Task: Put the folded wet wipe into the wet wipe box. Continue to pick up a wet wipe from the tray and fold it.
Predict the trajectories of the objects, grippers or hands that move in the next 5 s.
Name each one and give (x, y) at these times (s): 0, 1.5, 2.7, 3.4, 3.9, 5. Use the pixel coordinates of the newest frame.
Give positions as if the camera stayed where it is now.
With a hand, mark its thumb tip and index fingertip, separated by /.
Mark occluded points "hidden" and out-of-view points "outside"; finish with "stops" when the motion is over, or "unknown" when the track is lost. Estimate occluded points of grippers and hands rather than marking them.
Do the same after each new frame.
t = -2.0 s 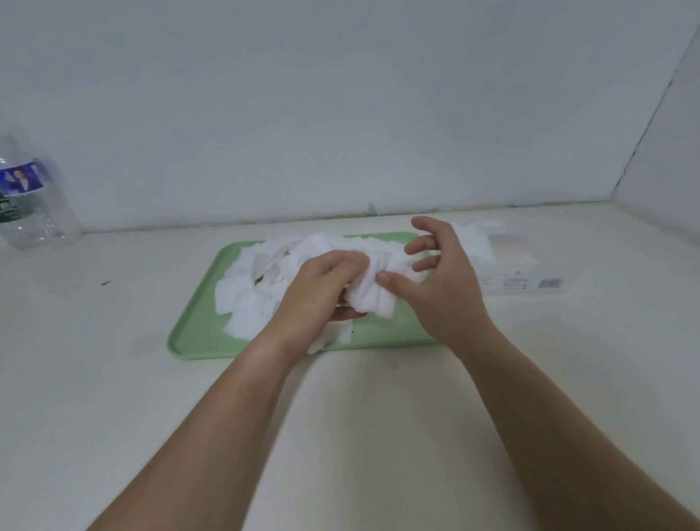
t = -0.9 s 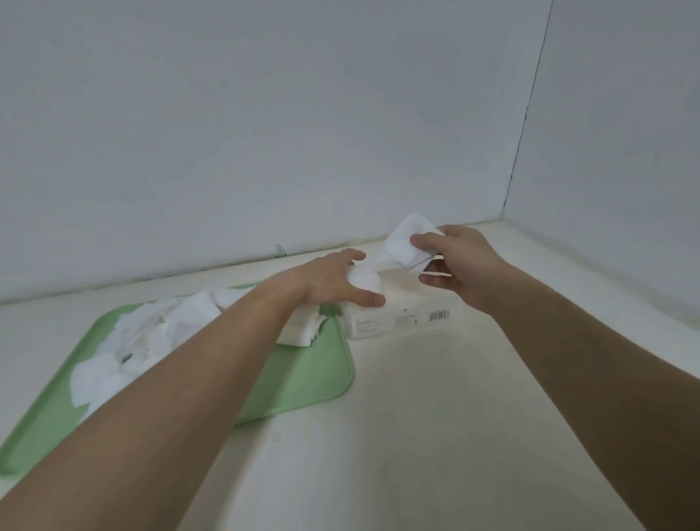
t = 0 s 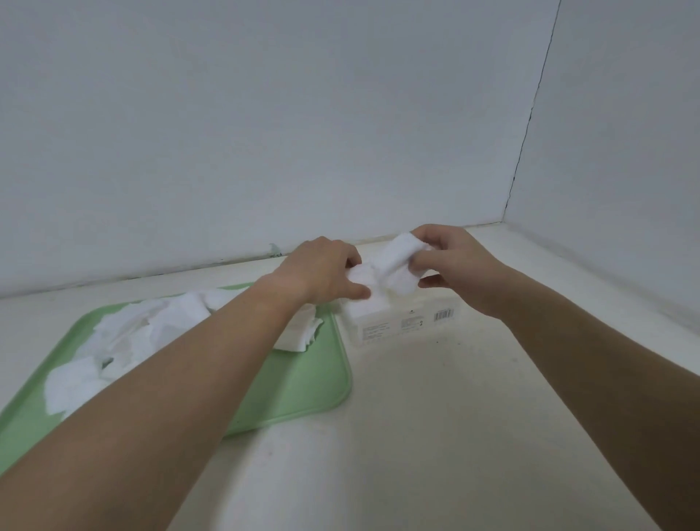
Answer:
white wet wipe: (299, 330) (299, 330) (276, 287) (224, 317) (219, 319) (225, 324)
clear plastic wet wipe box: (399, 307) (349, 325) stops
left hand: (370, 294)/(359, 264) (285, 280)/(292, 287) (176, 321)/(186, 333) (201, 332)/(175, 319) (188, 330)/(174, 326) (213, 355)/(198, 346)
right hand: (414, 266)/(399, 254) (350, 269)/(322, 275) (274, 283)/(281, 278) (227, 326)/(212, 312) (218, 325)/(215, 315) (229, 311)/(218, 319)

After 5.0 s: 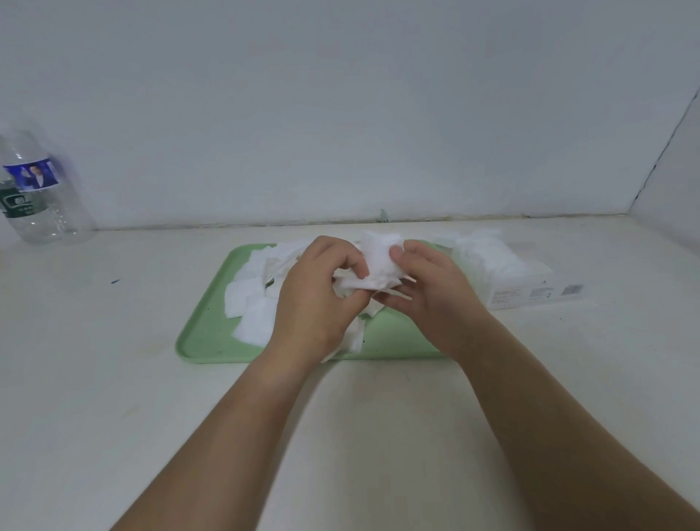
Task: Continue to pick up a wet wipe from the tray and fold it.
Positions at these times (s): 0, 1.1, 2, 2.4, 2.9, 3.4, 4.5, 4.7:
white wet wipe: (373, 266) (374, 278) (374, 280) (380, 265) (372, 271) (376, 276) (356, 259) (363, 259)
left hand: (368, 289)/(366, 276) (361, 270)/(375, 268) (359, 256)/(386, 267) (361, 265)/(373, 262) (365, 265)/(376, 258) (363, 276)/(385, 272) (353, 264)/(368, 261) (350, 271)/(374, 265)
right hand: (390, 252)/(381, 257) (393, 267)/(387, 255) (391, 263)/(390, 258) (410, 240)/(411, 237) (385, 258)/(389, 255) (389, 263)/(390, 258) (377, 264)/(370, 259) (364, 280)/(374, 259)

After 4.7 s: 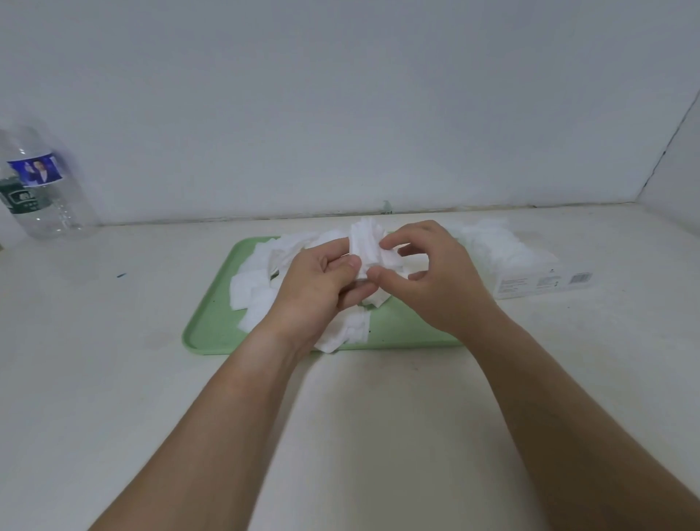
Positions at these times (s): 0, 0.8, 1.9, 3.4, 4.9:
white wet wipe: (369, 249) (366, 258) (372, 261) (320, 242) (362, 257)
left hand: (356, 261)/(380, 254) (364, 255)/(367, 247) (380, 271)/(367, 247) (310, 234)/(317, 232) (373, 264)/(365, 244)
right hand: (370, 270)/(380, 249) (384, 249)/(376, 258) (385, 260)/(383, 258) (383, 275)/(368, 248) (394, 264)/(376, 261)

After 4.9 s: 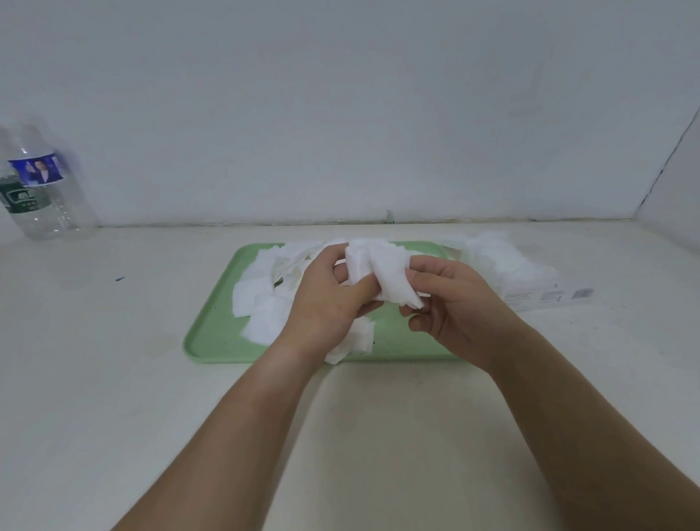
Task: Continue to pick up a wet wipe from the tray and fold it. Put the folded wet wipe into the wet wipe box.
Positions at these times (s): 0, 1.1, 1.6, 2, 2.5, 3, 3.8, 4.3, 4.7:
white wet wipe: (370, 268) (383, 274) (382, 273) (378, 271) (365, 267) (373, 274) (386, 275) (399, 265) (500, 258)
left hand: (380, 275)/(372, 254) (390, 274)/(377, 256) (378, 274)/(380, 261) (365, 277)/(381, 263) (364, 270)/(364, 257) (374, 276)/(374, 256) (368, 263)/(385, 266) (403, 288)/(396, 252) (457, 287)/(448, 267)
right hand: (402, 276)/(384, 272) (435, 270)/(423, 262) (433, 269)/(400, 260) (409, 264)/(394, 258) (424, 257)/(432, 203) (387, 276)/(386, 261) (394, 270)/(419, 287) (397, 272)/(417, 211) (504, 265)/(507, 248)

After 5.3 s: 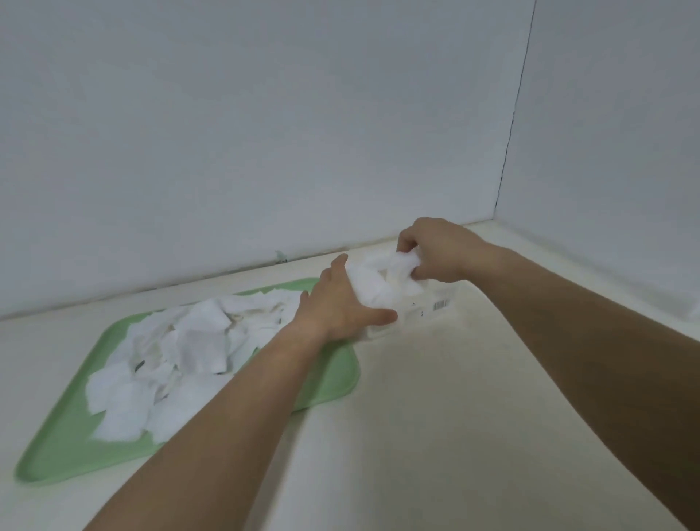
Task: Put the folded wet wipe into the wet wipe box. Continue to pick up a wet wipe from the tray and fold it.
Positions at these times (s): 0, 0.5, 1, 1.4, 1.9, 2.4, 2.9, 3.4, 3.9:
white wet wipe: (400, 269) (380, 283) hidden hidden hidden hidden hidden hidden hidden
white wet wipe: hidden hidden hidden (293, 332) (290, 343) (251, 330) (207, 331) (206, 337) (195, 335)
white wet wipe: hidden hidden hidden hidden hidden hidden (279, 341) (272, 357) (265, 350)
clear plastic wet wipe box: (402, 299) (402, 307) (386, 312) stops
left hand: (398, 316)/(344, 255) (389, 328)/(347, 256) (376, 292)/(329, 252) (246, 287)/(258, 288) (229, 303)/(250, 296) (260, 328)/(253, 314) (210, 319)/(201, 320) (209, 324)/(203, 326) (200, 322)/(194, 324)
right hand: (414, 270)/(401, 252) (396, 281)/(390, 270) (402, 260)/(383, 254) (312, 293)/(297, 292) (305, 342)/(294, 321) (262, 328)/(268, 325) (293, 322)/(286, 314) (286, 359)/(289, 350) (255, 361)/(276, 347)

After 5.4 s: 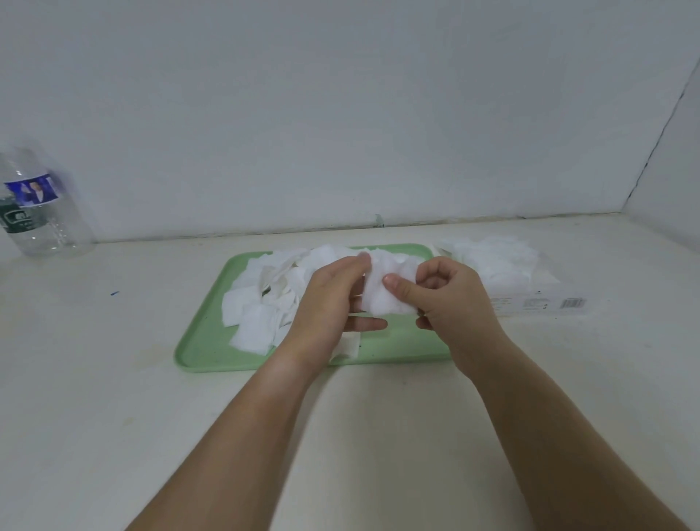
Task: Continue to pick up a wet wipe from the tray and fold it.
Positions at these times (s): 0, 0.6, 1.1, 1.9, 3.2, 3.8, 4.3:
white wet wipe: (383, 284) (255, 265) (199, 291) (239, 301) (256, 308) (254, 281) (307, 263)
white wet wipe: (255, 328) (255, 328) (249, 331) (266, 297) (259, 310) hidden hidden
white wet wipe: hidden (313, 337) (313, 337) (313, 337) (313, 337) (317, 335) (365, 280)
left hand: (368, 258)/(390, 271) (255, 247)/(261, 245) (198, 276)/(199, 273) (238, 289)/(238, 283) (263, 313)/(265, 290) (261, 281)/(261, 265) (311, 262)/(310, 252)
right hand: (385, 277)/(414, 283) (320, 273)/(323, 283) (263, 316)/(280, 299) (281, 289)/(281, 276) (288, 280)/(303, 281) (315, 342)/(322, 320) (375, 282)/(376, 286)

